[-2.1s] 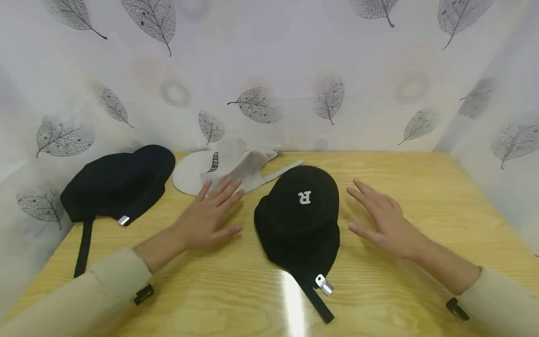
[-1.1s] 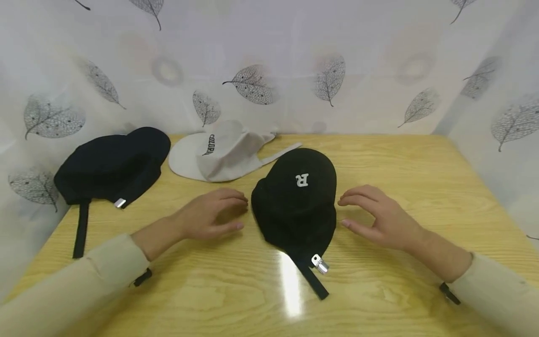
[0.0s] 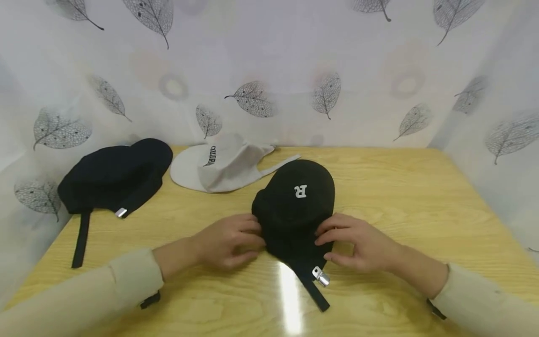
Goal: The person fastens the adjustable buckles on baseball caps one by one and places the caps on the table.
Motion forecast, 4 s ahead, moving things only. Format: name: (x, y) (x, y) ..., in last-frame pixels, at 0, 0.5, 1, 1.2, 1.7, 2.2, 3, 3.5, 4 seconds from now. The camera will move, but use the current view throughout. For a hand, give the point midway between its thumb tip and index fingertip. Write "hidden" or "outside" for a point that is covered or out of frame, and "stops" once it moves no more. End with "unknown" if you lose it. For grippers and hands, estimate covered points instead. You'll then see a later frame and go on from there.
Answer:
left hand: (260, 252) (273, 243) (274, 241) (277, 243) (276, 237) (274, 236) (292, 285) (296, 280) (289, 270)
right hand: (321, 252) (324, 267) (319, 280) (318, 279) (318, 270) (316, 267) (313, 257) (313, 264) (309, 255)

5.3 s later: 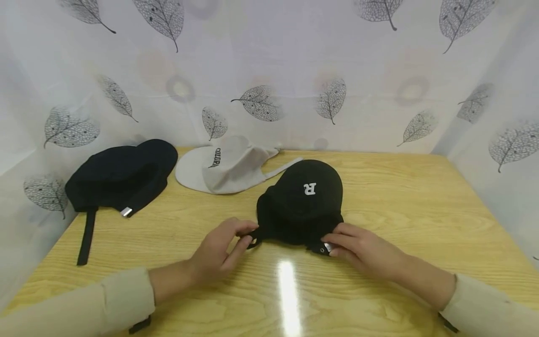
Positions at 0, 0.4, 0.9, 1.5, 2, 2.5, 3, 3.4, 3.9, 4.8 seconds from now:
left hand: (252, 234) (279, 266) (268, 263) (271, 271) (270, 257) (280, 266) (279, 246) (288, 230) (286, 252) (289, 248)
right hand: (325, 249) (308, 266) (316, 265) (316, 266) (312, 272) (308, 266) (305, 250) (296, 245) (293, 260) (302, 248)

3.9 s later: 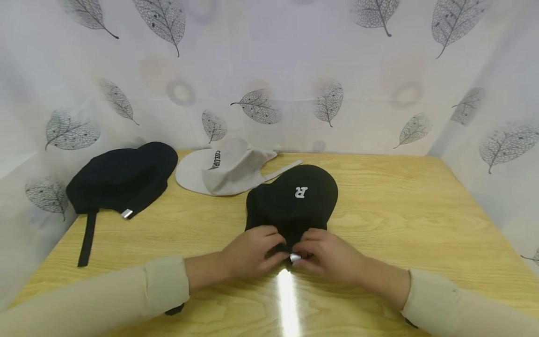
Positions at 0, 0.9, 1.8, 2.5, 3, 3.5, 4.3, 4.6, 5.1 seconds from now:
black baseball cap with white R: (291, 207) (296, 199) (299, 190) stops
left hand: (286, 252) (289, 248) (292, 233) (291, 236) (289, 235) (294, 237) stops
right hand: (293, 260) (301, 248) (309, 234) (303, 232) (302, 233) (301, 232) (299, 235) stops

